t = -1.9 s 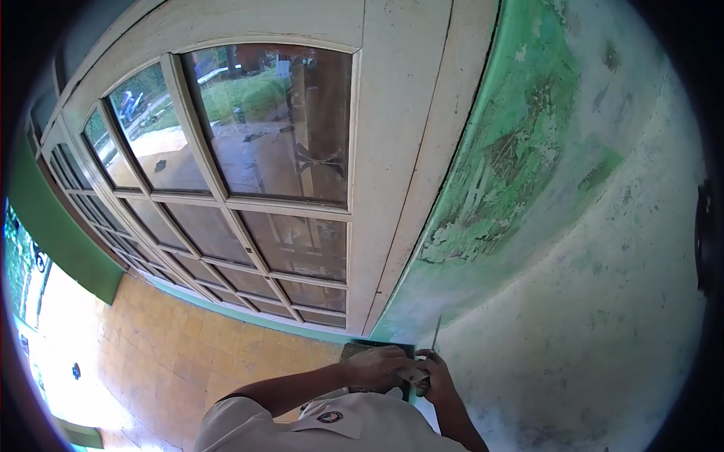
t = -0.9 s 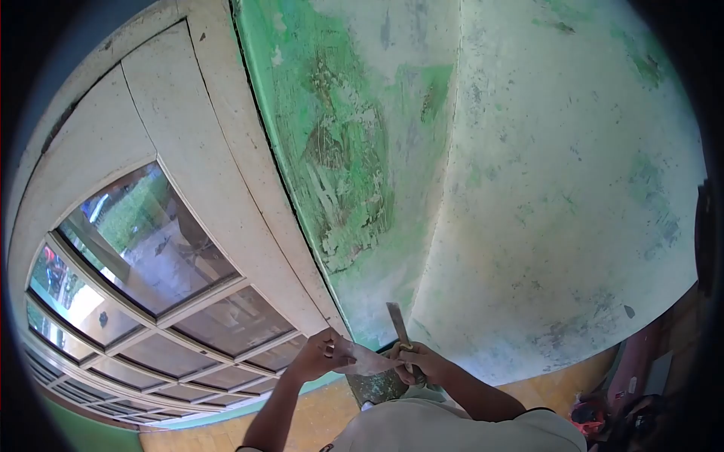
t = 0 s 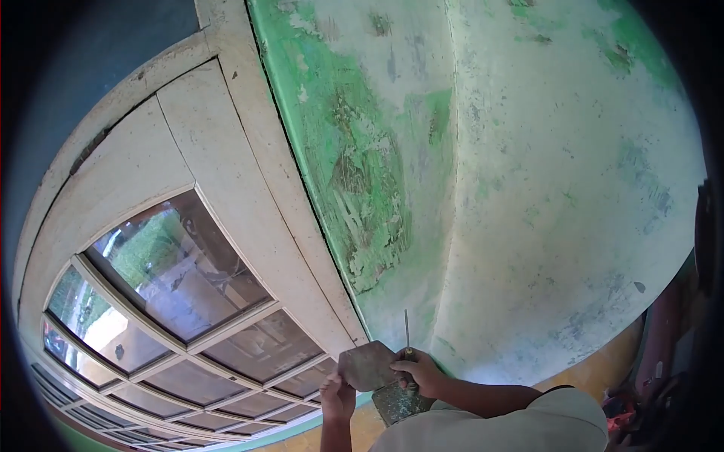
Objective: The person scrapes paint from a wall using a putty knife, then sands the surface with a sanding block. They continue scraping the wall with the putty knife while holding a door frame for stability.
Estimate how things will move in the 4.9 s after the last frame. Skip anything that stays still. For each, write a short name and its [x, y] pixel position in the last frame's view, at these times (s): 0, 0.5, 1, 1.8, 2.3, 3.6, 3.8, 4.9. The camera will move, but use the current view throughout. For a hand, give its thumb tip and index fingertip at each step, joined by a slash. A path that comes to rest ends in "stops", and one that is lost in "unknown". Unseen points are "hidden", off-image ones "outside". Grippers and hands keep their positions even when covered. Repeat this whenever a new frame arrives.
putty knife with dark green handle: [408, 346] [395, 355] [421, 343] [445, 320] [458, 311] [487, 321] [483, 328] [479, 336]
folded gray-brown sandpaper pad: [366, 366] [364, 360] [389, 349] [412, 326] [405, 288] [397, 243] [331, 146] [314, 121]
left hand: [346, 378]/[350, 372] [368, 374]/[362, 347] [372, 353]/[382, 339] [400, 328]/[406, 316] [401, 289]/[394, 269] [428, 249]/[407, 224] [401, 147]/[347, 115] [380, 106]/[326, 61]
right hand: [393, 367]/[396, 363] [380, 368]/[382, 366] [401, 360]/[406, 357] [428, 337]/[431, 335] [447, 317]/[449, 318] [476, 325]/[480, 327] [473, 331]/[477, 333] [469, 338]/[473, 340]

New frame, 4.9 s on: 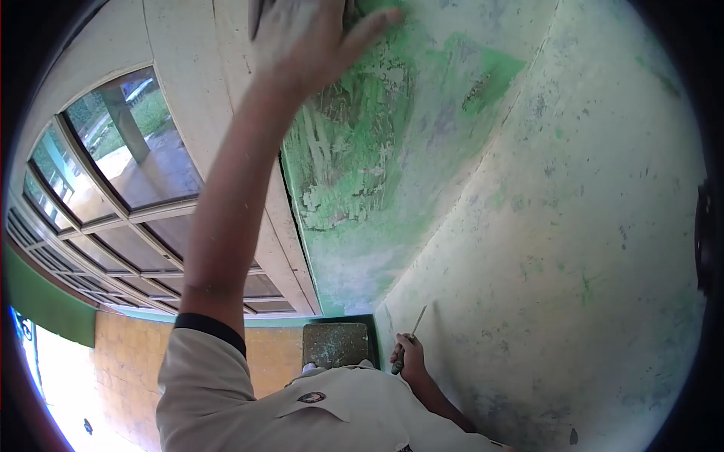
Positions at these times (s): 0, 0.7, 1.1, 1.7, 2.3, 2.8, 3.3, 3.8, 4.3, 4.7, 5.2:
putty knife with dark green handle: [409, 340] [402, 346] [388, 320] [387, 285] [387, 260] [386, 276] [380, 278] [388, 250] [385, 242] [376, 295] [389, 293]
folded gray-brown sandpaper pad: [288, 11] [318, 319] [290, 325] [261, 338] [238, 284] [239, 239] [250, 230] [253, 228] [252, 229] [252, 229] [257, 228]
left hand: [398, 20]/outside [327, 327]/[324, 311] [298, 328]/[295, 322] [261, 336]/[264, 335] [233, 264]/[224, 286] [231, 213]/[221, 240] [249, 202]/[247, 224] stops
right hand: [399, 336]/[402, 340] [400, 339]/[396, 346] [387, 316]/[386, 313] [388, 263]/[386, 274] [384, 234]/[383, 252] [385, 242]/[382, 261] [379, 244]/[378, 262] [387, 230]/[384, 248] [382, 222]/[378, 240] [381, 258]/[378, 276] [387, 265]/[387, 278]

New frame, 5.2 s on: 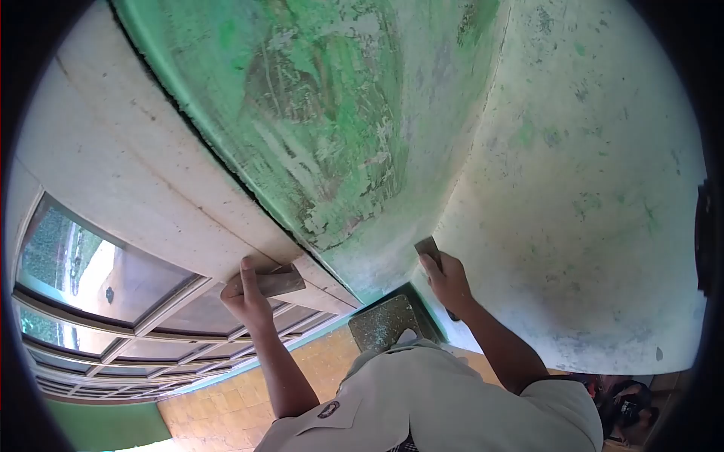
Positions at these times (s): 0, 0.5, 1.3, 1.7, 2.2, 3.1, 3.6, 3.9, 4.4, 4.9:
putty knife with dark green handle: [439, 278] [429, 278] [416, 303] [413, 294] [473, 257] [473, 105] [452, 98] [457, 104] [431, 90] [422, 85]
folded gray-brown sandpaper pad: [269, 282] [270, 282] [266, 284] [264, 286] [263, 289] [243, 298] [238, 299] [243, 298] stops
left hand: [244, 258]/[259, 284] [240, 260]/[255, 290] [241, 258]/[251, 293] [243, 260]/[254, 292] [247, 267]/[257, 296] [247, 287]/[247, 293] [245, 291]/[241, 300] [247, 292]/[242, 301] stops
right hand: [425, 250]/[429, 263] [416, 260]/[419, 274] [433, 328]/[422, 308] [440, 308]/[438, 283] [514, 252]/[489, 218] [627, 127]/[571, 119] [620, 129]/[565, 125] [617, 129]/[565, 129] [605, 114]/[542, 122] [607, 106]/[546, 115]

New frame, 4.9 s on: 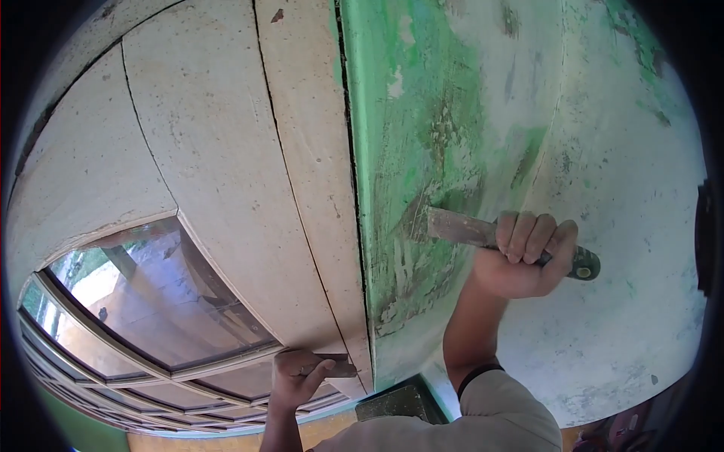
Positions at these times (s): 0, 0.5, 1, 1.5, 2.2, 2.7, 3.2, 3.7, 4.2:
putty knife with dark green handle: [512, 241] [538, 259] [527, 251] [518, 243] [537, 262] [522, 242] [535, 246] [541, 242] [506, 232]
left hand: [333, 363]/[322, 369] [331, 360]/[323, 368] [338, 361]/[328, 369] [332, 364]/[322, 371] [335, 363]/[329, 370] [330, 360]/[323, 368] [331, 353]/[321, 369] [331, 347]/[325, 361] [326, 346]/[319, 366]
right hand: [591, 248]/[565, 258] [596, 258]/[571, 272] [596, 259]/[569, 270] [588, 252]/[562, 260] [599, 272]/[575, 276] [588, 253]/[560, 260] [591, 257]/[572, 257] [591, 249]/[570, 249] [557, 228]/[528, 238]

